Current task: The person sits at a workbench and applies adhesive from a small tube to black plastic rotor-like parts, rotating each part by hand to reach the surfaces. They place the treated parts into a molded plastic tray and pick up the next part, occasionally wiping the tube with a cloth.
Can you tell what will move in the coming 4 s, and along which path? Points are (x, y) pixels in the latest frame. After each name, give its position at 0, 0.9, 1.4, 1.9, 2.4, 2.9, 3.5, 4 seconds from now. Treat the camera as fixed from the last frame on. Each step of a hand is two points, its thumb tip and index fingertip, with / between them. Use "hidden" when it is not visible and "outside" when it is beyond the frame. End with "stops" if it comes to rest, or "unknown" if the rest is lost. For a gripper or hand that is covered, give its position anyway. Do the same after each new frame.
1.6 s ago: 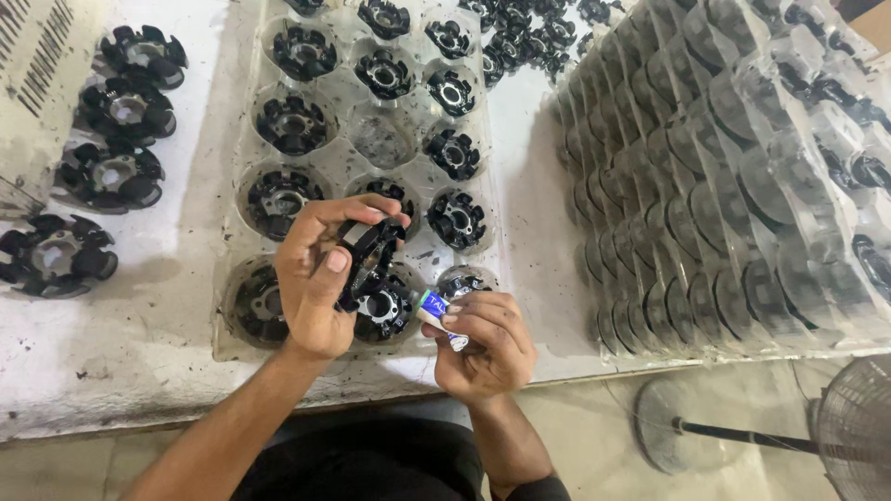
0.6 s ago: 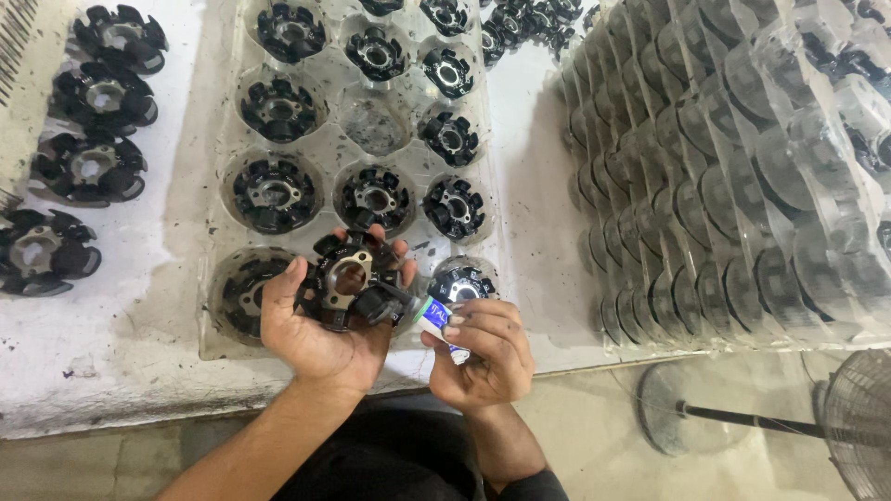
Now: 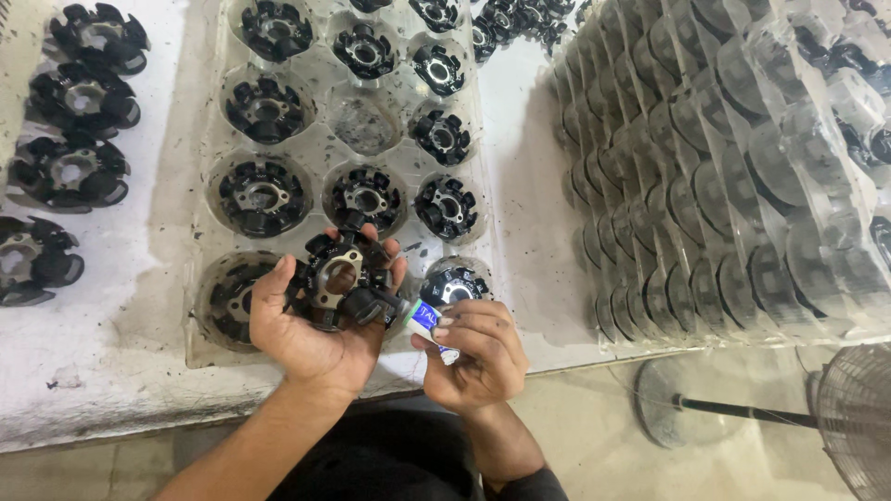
small blue and white glue tube: (425, 321) (506, 317) (497, 314) (467, 327) (438, 375) (433, 370) (434, 369) (449, 364)
black rotor with metal hub: (338, 277) (369, 119) stops
black rotor with metal hub: (363, 50) (376, 46) (405, 69) (312, 243) (342, 335) (344, 333) (351, 326) (350, 321)
left hand: (284, 254)/(331, 232) (385, 68)/(350, 48) (420, 85)/(384, 89) (255, 264)/(299, 181) (339, 348)/(366, 292) (356, 341)/(377, 292) (339, 324)/(368, 281) (301, 311)/(344, 269)
right hand: (413, 326)/(447, 330) (497, 323)/(524, 327) (489, 319)/(513, 322) (451, 336)/(487, 336) (429, 384)/(454, 392) (425, 372)/(451, 382) (433, 373)/(453, 379) (435, 366)/(468, 375)

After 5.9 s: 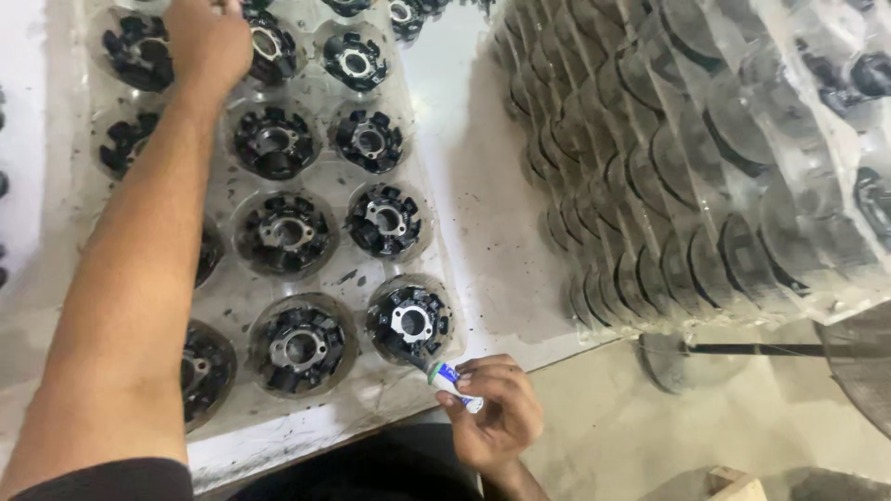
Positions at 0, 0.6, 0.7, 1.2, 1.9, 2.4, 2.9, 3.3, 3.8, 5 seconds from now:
small blue and white glue tube: (447, 379) (441, 381) (444, 368) (460, 272) (383, 422) (387, 434) (390, 432) (392, 431) (396, 436) (401, 406)
black rotor with metal hub: (368, 139) (386, 133) (387, 135) (390, 350) (228, 451) (242, 468) (247, 448) (249, 436) (263, 418) (294, 377)
left hand: (250, 20)/outside (405, 147)/(371, 132) (418, 158)/(374, 139) (422, 383)/(376, 320) (224, 448)/(267, 378) (253, 455)/(290, 393) (244, 434)/(290, 374) (231, 431)/(276, 368) (200, 419)/(246, 342) (226, 364)/(284, 325)
right hand: (441, 388)/(466, 386) (439, 388)/(460, 384) (444, 379)/(465, 374) (479, 285)/(465, 270) (382, 428)/(409, 432) (389, 430)/(406, 452) (391, 430)/(407, 448) (392, 430)/(409, 447) (383, 446)/(418, 452) (404, 414)/(428, 413)

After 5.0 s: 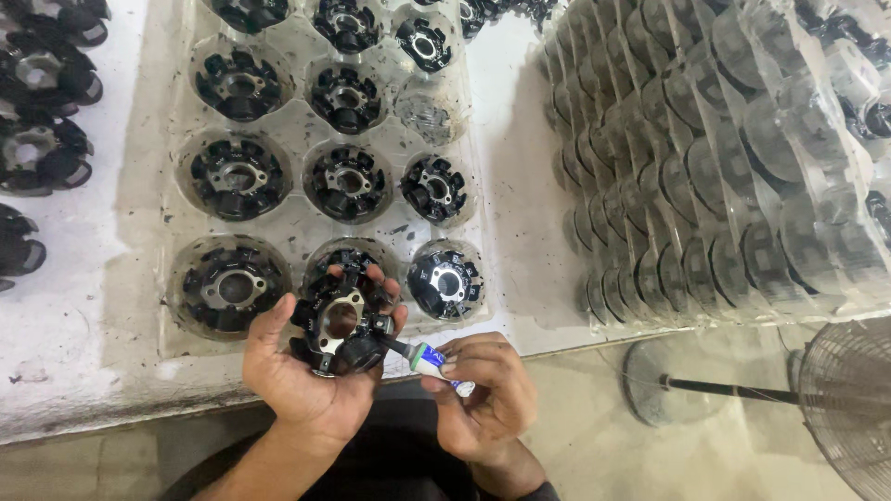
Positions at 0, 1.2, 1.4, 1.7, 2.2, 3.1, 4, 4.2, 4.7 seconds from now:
small blue and white glue tube: (430, 362) (557, 345) (583, 335) (541, 327) (455, 372) (429, 339) (435, 336) (437, 335) (443, 329)
black rotor with metal hub: (341, 317) (432, 113) stops
black rotor with metal hub: (423, 43) (434, 48) (445, 53) (435, 199) (337, 273) (355, 283) (362, 279) stops
left hand: (282, 294)/(335, 271) (444, 59)/(409, 33) (449, 54)/(418, 43) (451, 238)/(405, 192) (284, 258)/(327, 218) (354, 289)/(378, 241) (347, 269)/(376, 232) (328, 263)/(368, 228) (306, 254)/(351, 229)
right hand: (430, 371)/(456, 371) (558, 352)/(574, 356) (584, 342)/(601, 344) (543, 339)/(560, 337) (440, 369)/(474, 384) (426, 337)/(445, 353) (432, 338)/(450, 349) (430, 339)/(452, 348) (431, 330)/(459, 341)

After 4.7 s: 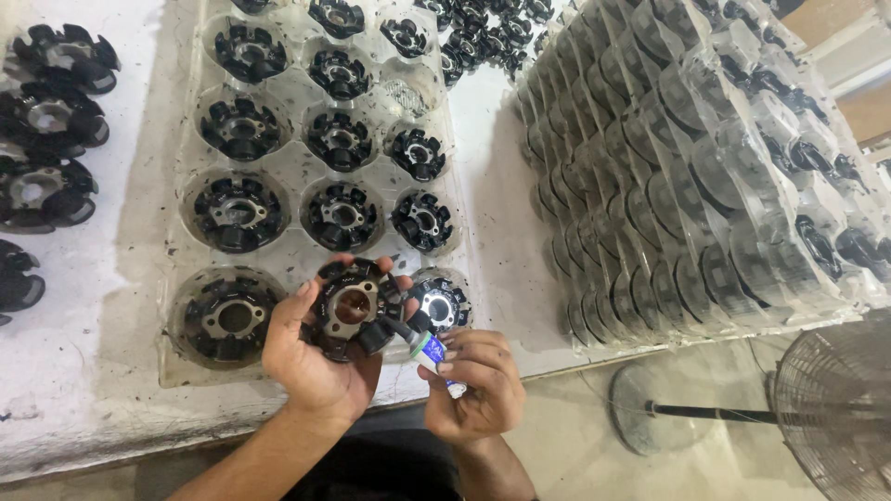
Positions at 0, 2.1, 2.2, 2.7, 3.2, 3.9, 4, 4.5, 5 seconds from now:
small blue and white glue tube: (433, 354) (483, 366) (489, 367) (450, 357) (411, 397) (405, 399) (405, 398) (406, 395) (405, 374)
black rotor with metal hub: (352, 305) (407, 91) stops
black rotor with metal hub: (251, 3) hidden hidden (290, 282) (309, 343) (310, 357) (306, 355) (304, 346) (314, 334)
right hand: (421, 356)/(449, 364) (479, 375)/(502, 375) (481, 376)/(507, 376) (440, 364)/(472, 365) (410, 403)/(434, 409) (410, 406)/(425, 410) (411, 407)/(425, 410) (404, 403)/(428, 405) (396, 378)/(423, 386)

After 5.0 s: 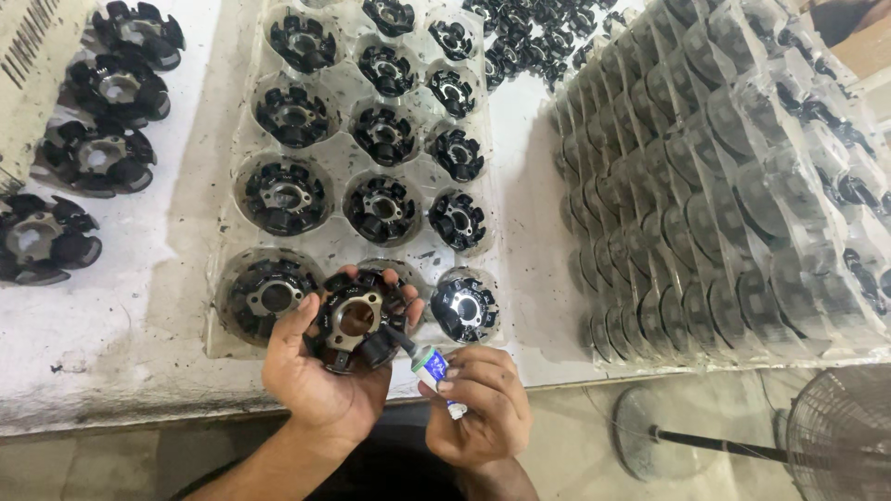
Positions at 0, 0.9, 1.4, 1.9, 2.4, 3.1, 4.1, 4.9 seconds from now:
small blue and white glue tube: (433, 369) (498, 336) (500, 333) (509, 331) (501, 294) (448, 296) (450, 301) (457, 306)
black rotor with metal hub: (355, 319) (351, 174) (334, 68) outside stops
black rotor with metal hub: (388, 14) (388, 14) (388, 14) (411, 19) (464, 16) (426, 216) (416, 222) (397, 242)
left hand: (304, 296)/(348, 275) (314, 131)/(350, 144) (381, 36)/(359, 41) (410, 44)/(380, 21) (354, 72)/(372, 46) (381, 220)/(418, 185) (376, 219)/(413, 190) (333, 218)/(379, 201)
right hand: (423, 372)/(450, 382) (486, 341)/(514, 345) (495, 341)/(516, 338) (505, 337)/(528, 343) (489, 303)/(520, 308) (446, 297)/(466, 307) (447, 312)/(466, 315) (445, 309)/(477, 321)

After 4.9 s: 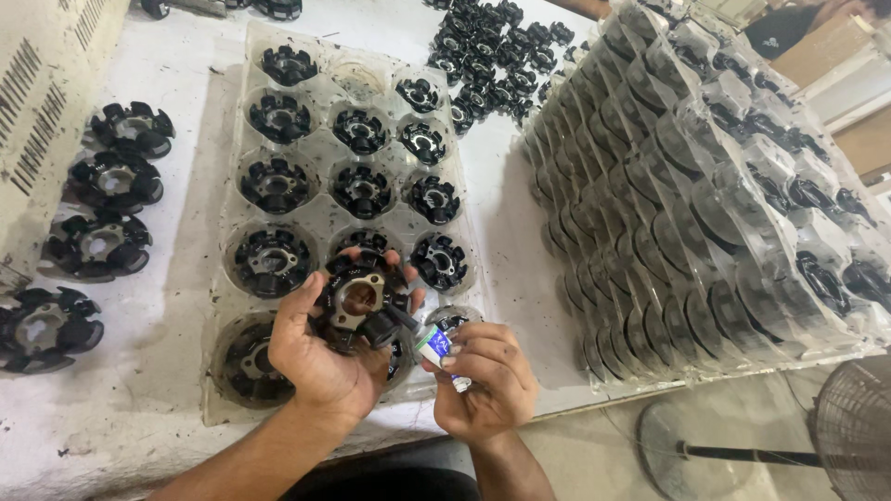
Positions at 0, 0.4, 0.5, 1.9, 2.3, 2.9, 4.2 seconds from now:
small blue and white glue tube: (437, 347) (441, 350) (440, 348) (527, 318) (518, 309) (501, 285) (436, 430)
black rotor with metal hub: (361, 298) (366, 296) (366, 294) hidden hidden (361, 80) (361, 80)
black rotor with metal hub: (418, 95) (418, 95) (418, 95) (418, 95) (443, 103) (449, 173) (386, 406)
right hand: (427, 350)/(456, 359) (430, 355)/(459, 362) (430, 355)/(457, 362) (521, 325)/(541, 322) (512, 316)/(532, 313) (494, 300)/(515, 292) (448, 443)/(455, 441)

